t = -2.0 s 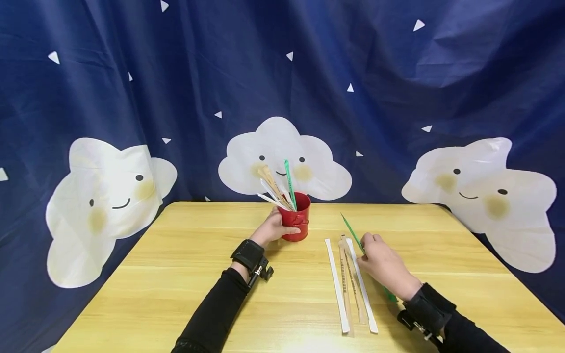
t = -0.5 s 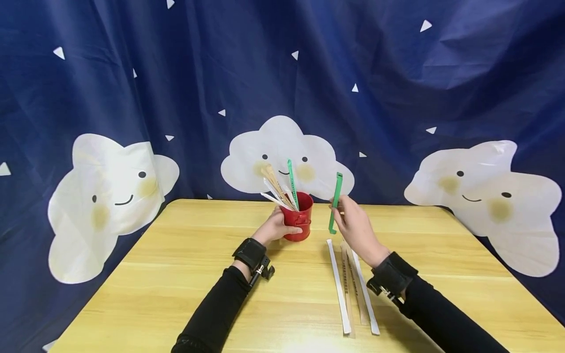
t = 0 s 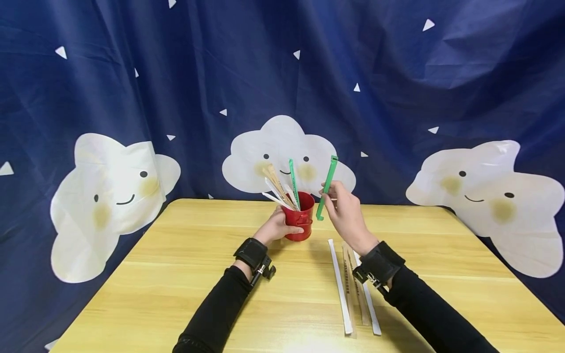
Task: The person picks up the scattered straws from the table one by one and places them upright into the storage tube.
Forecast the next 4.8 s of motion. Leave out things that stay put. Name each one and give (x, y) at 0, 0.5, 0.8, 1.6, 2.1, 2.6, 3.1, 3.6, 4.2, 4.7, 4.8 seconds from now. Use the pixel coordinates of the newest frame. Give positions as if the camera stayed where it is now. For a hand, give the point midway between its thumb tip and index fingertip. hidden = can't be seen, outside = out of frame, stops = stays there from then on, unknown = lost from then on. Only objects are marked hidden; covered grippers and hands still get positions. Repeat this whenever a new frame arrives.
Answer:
green wrapped straw: (327, 188) (325, 177) (318, 179) (310, 196) (301, 201) stops
white wrapped straw: (366, 290) (366, 290) (366, 290) (366, 290) (366, 290) (366, 290) (367, 284) (382, 284) (384, 286) (381, 267) (381, 265)
right hand: (323, 190) (320, 179) (314, 182) (310, 194) (330, 214) (361, 252) (364, 270) (373, 271) (372, 271) (371, 258) (371, 253)

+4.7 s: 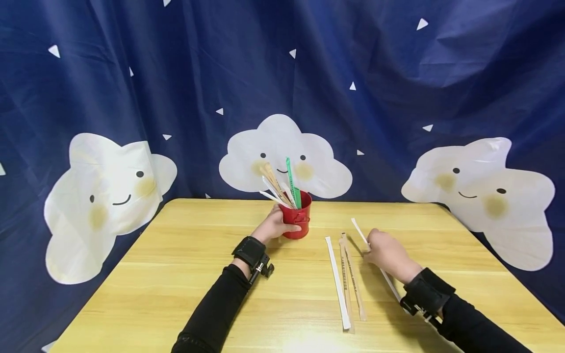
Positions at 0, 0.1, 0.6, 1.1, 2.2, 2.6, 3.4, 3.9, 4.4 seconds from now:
white wrapped straw: (378, 263) (378, 261) (372, 236) (361, 211) (339, 185) (333, 179) (313, 187) (311, 187) (308, 189)
right hand: (368, 255) (368, 250) (369, 228) (364, 214) (341, 187) (336, 181) (315, 189) (312, 189) (309, 190)

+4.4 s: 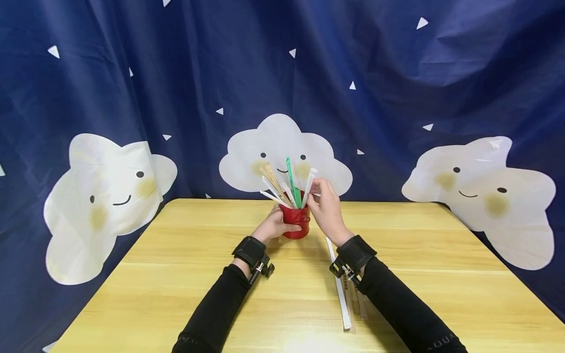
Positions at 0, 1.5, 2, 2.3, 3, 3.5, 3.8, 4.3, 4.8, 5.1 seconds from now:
white wrapped straw: (308, 189) (308, 203) stops
brown paper-wrapped straw: (357, 290) (357, 290) (358, 278) (367, 278) (374, 279) (373, 281) (375, 280) (367, 260) (353, 219) (350, 214)
right hand: (309, 190) (344, 244) (357, 263) (362, 264) (366, 266) (368, 268) (369, 268) (361, 249) (357, 222) (355, 216)

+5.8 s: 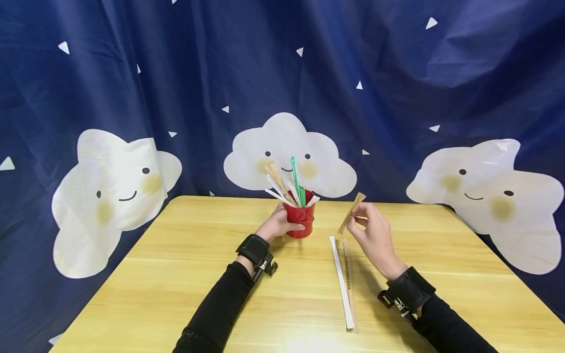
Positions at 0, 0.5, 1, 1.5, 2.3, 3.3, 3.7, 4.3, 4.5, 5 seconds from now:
brown paper-wrapped straw: (351, 213) (358, 206) (349, 188) (332, 183) (312, 187) (319, 192) stops
brown paper-wrapped straw: (349, 280) (349, 280) (349, 280) (349, 280) (349, 280) (349, 280) (349, 280) (371, 285) (371, 285) (372, 279)
right hand: (354, 217) (358, 209) (350, 191) (333, 185) (313, 191) (335, 220) (353, 262) (362, 269) stops

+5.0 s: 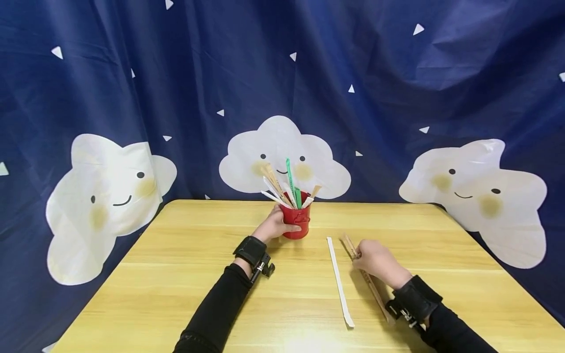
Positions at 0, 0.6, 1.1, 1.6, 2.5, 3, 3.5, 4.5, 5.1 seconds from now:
brown paper-wrapped straw: (367, 277) (362, 252) (357, 221) (353, 214) (345, 207) (339, 187) (335, 177) (313, 187) (307, 197)
right hand: (359, 266) (359, 241) (360, 224) (356, 219) (347, 206) (340, 188) (336, 178) (313, 189) (309, 202)

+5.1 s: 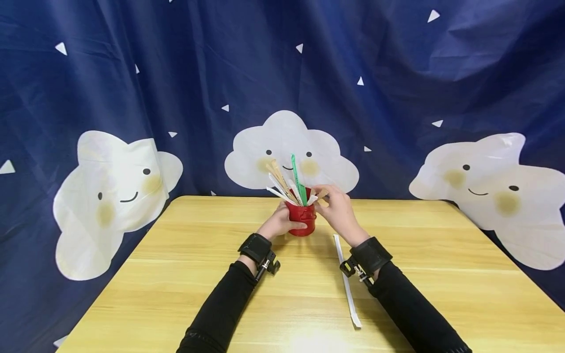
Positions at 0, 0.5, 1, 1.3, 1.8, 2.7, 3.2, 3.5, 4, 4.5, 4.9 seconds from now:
white wrapped straw: (346, 280) (346, 280) (346, 280) (346, 280) (360, 276) (368, 274) (349, 223) (348, 210) (356, 192) (361, 178) (347, 165)
right hand: (315, 199) (322, 207) (340, 261) (347, 278) (359, 277) (366, 277) (353, 234) (351, 224) (352, 204) (352, 187) (342, 174)

